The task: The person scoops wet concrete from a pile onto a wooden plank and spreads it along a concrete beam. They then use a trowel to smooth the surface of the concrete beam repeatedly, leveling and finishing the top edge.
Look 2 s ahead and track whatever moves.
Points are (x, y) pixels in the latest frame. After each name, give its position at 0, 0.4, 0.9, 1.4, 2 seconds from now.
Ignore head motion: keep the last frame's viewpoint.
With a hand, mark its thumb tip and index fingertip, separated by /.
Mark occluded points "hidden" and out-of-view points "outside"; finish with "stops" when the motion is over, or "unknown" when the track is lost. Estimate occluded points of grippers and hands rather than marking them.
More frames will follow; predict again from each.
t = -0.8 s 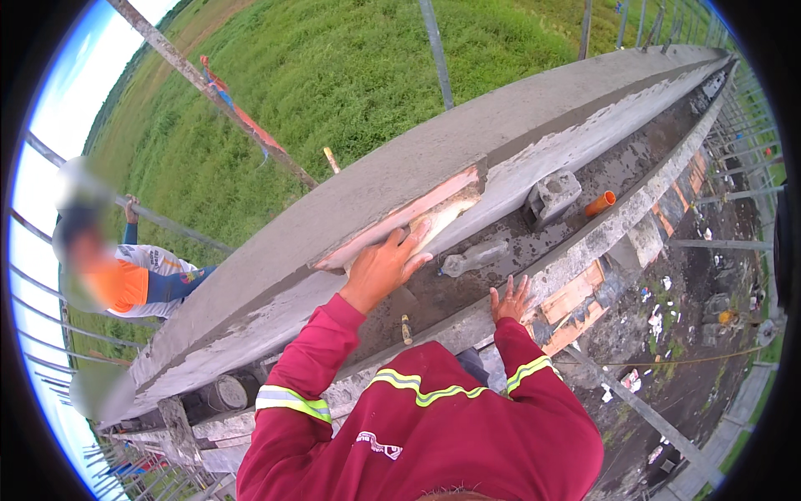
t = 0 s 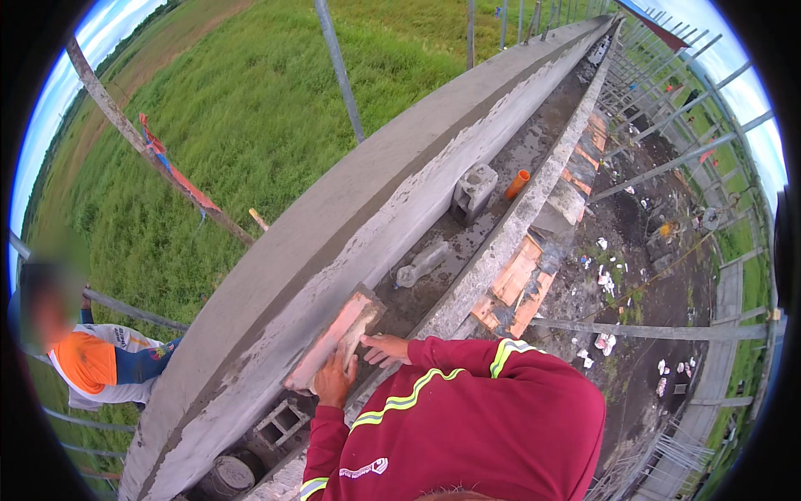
wooden plastering float: (335, 341) (407, 277) (517, 176) (475, 153) hidden
left hand: (354, 360)/(341, 343) (396, 350)/(392, 333) (386, 385)/(378, 378) (390, 391)/(382, 385) (398, 397)/(389, 391)
right hand: (366, 333)/(367, 349) (420, 270)/(412, 280) (527, 175)/(518, 183) (483, 145)/(475, 151) (446, 234)/(436, 236)

